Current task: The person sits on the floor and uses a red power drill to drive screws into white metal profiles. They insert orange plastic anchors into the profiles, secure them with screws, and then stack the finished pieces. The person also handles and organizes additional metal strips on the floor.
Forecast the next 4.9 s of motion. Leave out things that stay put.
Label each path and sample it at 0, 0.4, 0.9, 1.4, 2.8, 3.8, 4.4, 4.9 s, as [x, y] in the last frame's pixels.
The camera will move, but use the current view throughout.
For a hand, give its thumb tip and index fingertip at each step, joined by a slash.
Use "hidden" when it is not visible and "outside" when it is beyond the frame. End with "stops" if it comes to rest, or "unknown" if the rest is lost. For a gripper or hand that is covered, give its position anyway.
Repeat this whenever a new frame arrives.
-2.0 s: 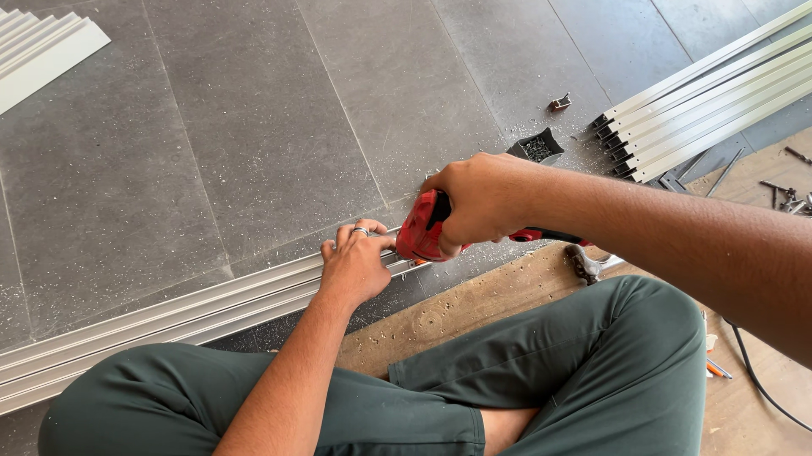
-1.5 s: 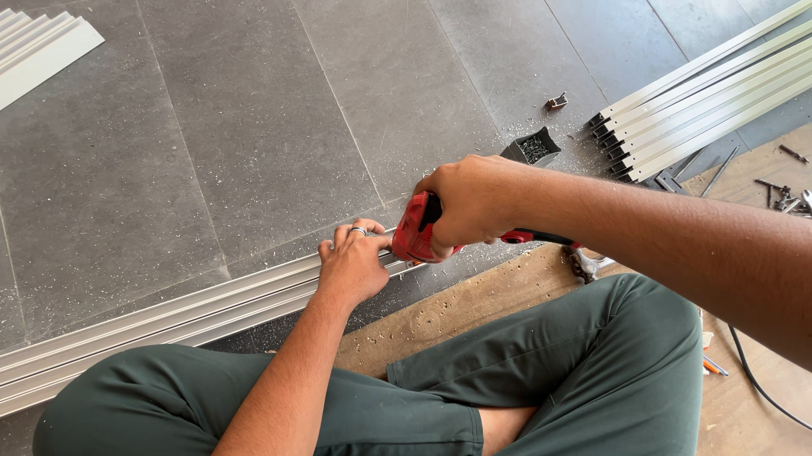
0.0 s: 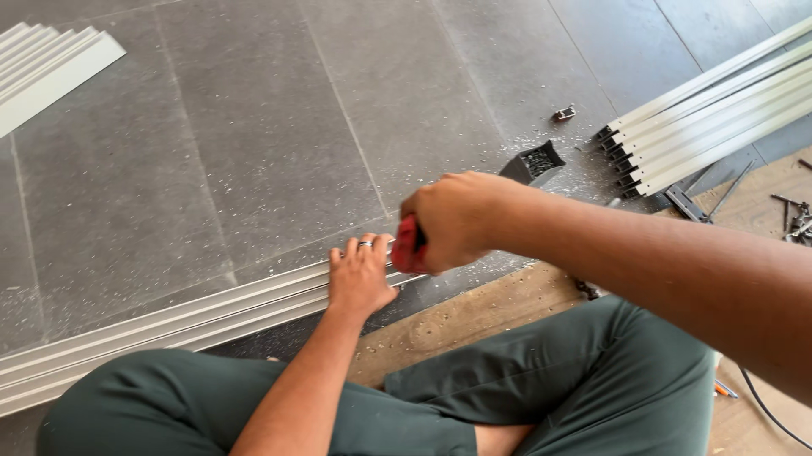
red power drill: [409, 246] [408, 252] [406, 256] [413, 253] [506, 206] [500, 194] [461, 216] [453, 225]
left hand: [391, 292]/[383, 237] [391, 293]/[385, 239] [392, 291]/[387, 239] [395, 291]/[385, 237] [416, 273]/[389, 250] [427, 216]/[420, 209] [319, 193]/[327, 193] [319, 198]/[330, 201]
right hand: [428, 254]/[429, 241] [445, 265]/[417, 241] [445, 270]/[407, 243] [447, 266]/[414, 235] [508, 213]/[507, 186] [500, 199]/[499, 183] [474, 241]/[464, 192] [466, 252]/[454, 201]

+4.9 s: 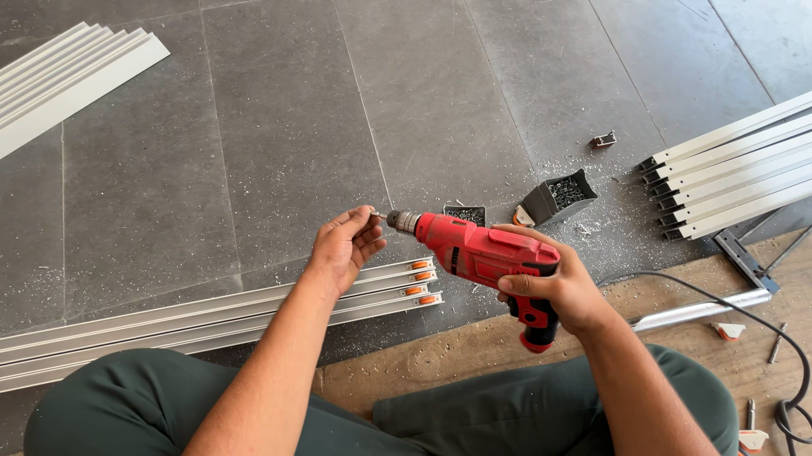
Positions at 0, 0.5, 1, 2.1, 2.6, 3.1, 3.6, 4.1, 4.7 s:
red power drill: [492, 256] [528, 260] [531, 260] [494, 259] [495, 260] [492, 259] [486, 257] [459, 252] [452, 243]
small metal screw: [376, 214] [408, 237] hidden hidden hidden hidden hidden hidden hidden
left hand: [363, 209]/[373, 213] [390, 248]/[405, 236] [425, 305]/[445, 277] [434, 311]/[446, 279] [433, 314]/[446, 281] [434, 312]/[445, 280] [434, 311]/[445, 279] [444, 310]/[430, 250] [428, 302]/[425, 250]
right hand: [502, 286]/[497, 231] [542, 288]/[529, 234] [532, 292]/[526, 234] [510, 292]/[498, 240] [512, 294]/[499, 239] [509, 292]/[496, 240] [509, 291]/[494, 236] [476, 274]/[490, 269] [479, 263]/[476, 250]

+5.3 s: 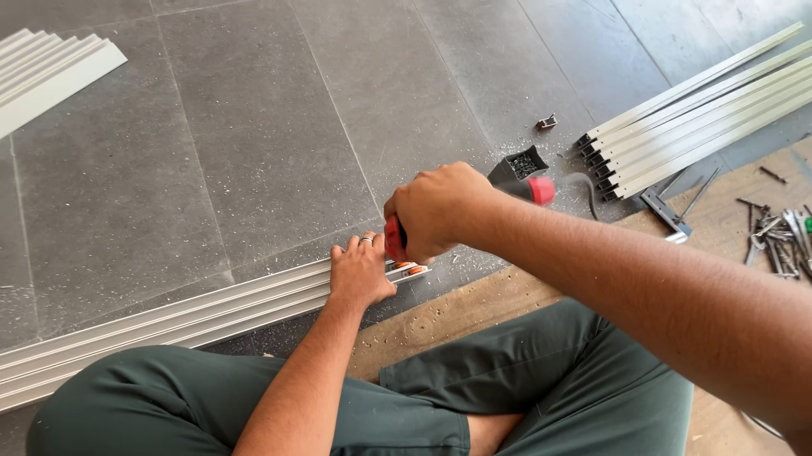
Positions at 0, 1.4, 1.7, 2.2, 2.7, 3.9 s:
red power drill: [396, 238] [496, 219] [485, 220] [469, 225] [470, 231] [433, 200]
left hand: [387, 293]/[377, 242] [395, 208]/[391, 209] [351, 189]/[358, 190] [345, 188]/[353, 187] [345, 198]/[354, 201] [388, 267]/[389, 231]
right hand: [417, 250]/[408, 229] [500, 220]/[494, 211] [500, 231]/[485, 205] [487, 238]/[472, 209] [488, 245]/[473, 210] [444, 223]/[435, 181]

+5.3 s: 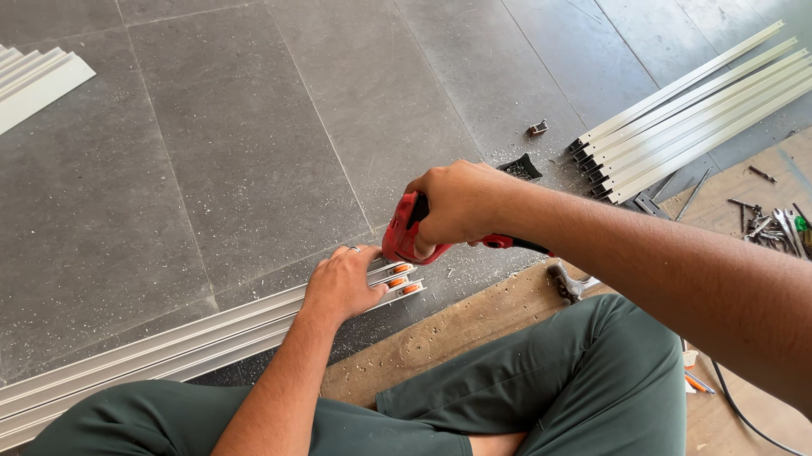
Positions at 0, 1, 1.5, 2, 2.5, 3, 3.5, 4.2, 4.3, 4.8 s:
red power drill: [411, 231] [398, 232] [392, 233] [387, 229] [384, 228] [477, 208] [571, 220] [555, 236] stops
bundle of white metal profiles with orange inserts: [190, 350] [190, 350] [190, 350] [190, 350] [190, 350] [190, 350] [190, 350] [98, 365] [59, 390] outside
left hand: [382, 289]/[377, 249] [386, 299]/[372, 248] [383, 297]/[371, 251] [381, 293]/[369, 249] [380, 291]/[369, 245] [378, 287]/[367, 228] [344, 293]/[324, 228] [306, 304]/[302, 248] [303, 305]/[298, 246] [211, 339]/[209, 278]
right hand: [431, 257]/[416, 211] [436, 250]/[407, 220] [435, 245]/[401, 219] [433, 251]/[395, 214] [430, 249]/[394, 215] [491, 233]/[481, 182] [575, 210]/[565, 207] [419, 267]/[411, 214] [366, 286]/[342, 222] [355, 282]/[325, 231]

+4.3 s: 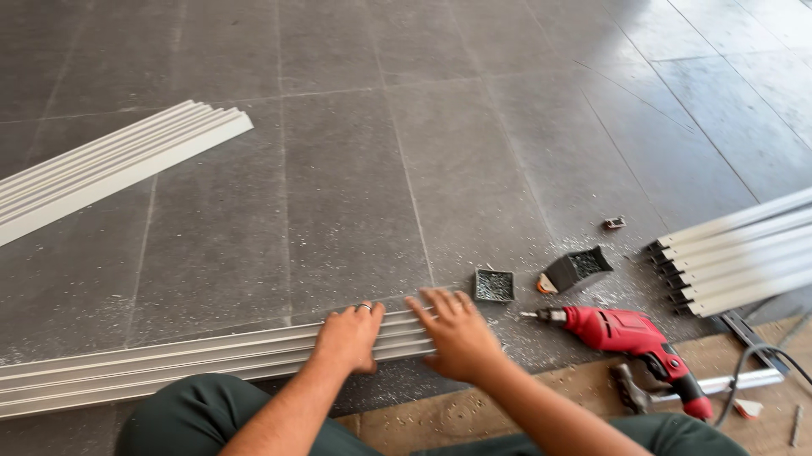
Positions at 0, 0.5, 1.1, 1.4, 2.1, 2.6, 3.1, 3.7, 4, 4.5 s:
bundle of white metal profiles with orange inserts: [216, 362] [131, 399] [34, 386] [39, 366] [171, 154] [209, 54] [236, 61] [300, 42] stops
left hand: [369, 368]/[373, 313] [288, 383]/[298, 328] [78, 386]/[83, 374] [130, 332]/[148, 325] [189, 162]/[224, 165] [335, 185]/[300, 168] [353, 207]/[313, 179] [368, 215]/[345, 212] [407, 266]/[395, 235] [386, 129]/[379, 103]
right hand: [428, 359]/[414, 295] [418, 354]/[398, 302] [436, 296]/[428, 276] [425, 294]/[419, 270] [502, 239]/[505, 190] [488, 78]/[482, 20] [461, 125]/[451, 83] [512, 222]/[536, 179] [597, 251]/[628, 227] [589, 92]/[597, 98]

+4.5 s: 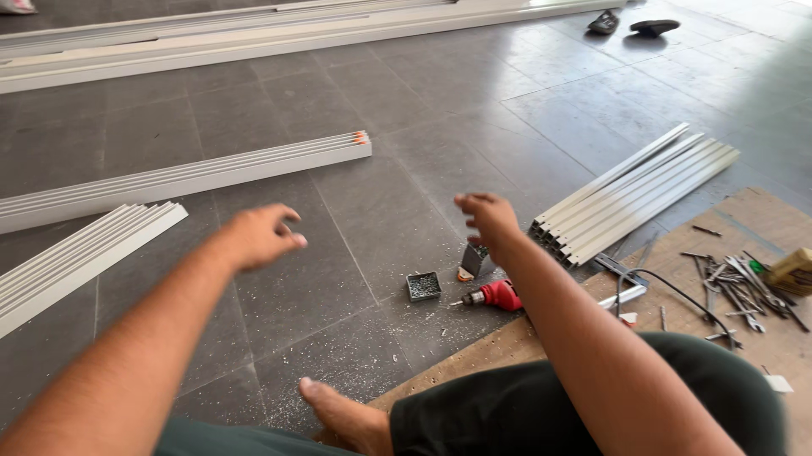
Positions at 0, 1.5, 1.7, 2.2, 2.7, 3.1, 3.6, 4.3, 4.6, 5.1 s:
left hand: [301, 243]/[291, 217] [315, 179]/[314, 183] [320, 59]/[321, 65] [398, 69]/[398, 76] outside [631, 2]/[630, 5] [697, 11]/[689, 12] [685, 31]/[673, 30] [657, 61]/[640, 64] [646, 89]/[632, 97]
right hand: [457, 201]/[464, 200] [612, 138]/[593, 157] [609, 90]/[590, 106] [569, 66]/[553, 81] [649, 21]/[634, 31] [678, 35]/[663, 43] outside [736, 4]/[711, 23] [698, 32]/[686, 51] [659, 75]/[654, 82]

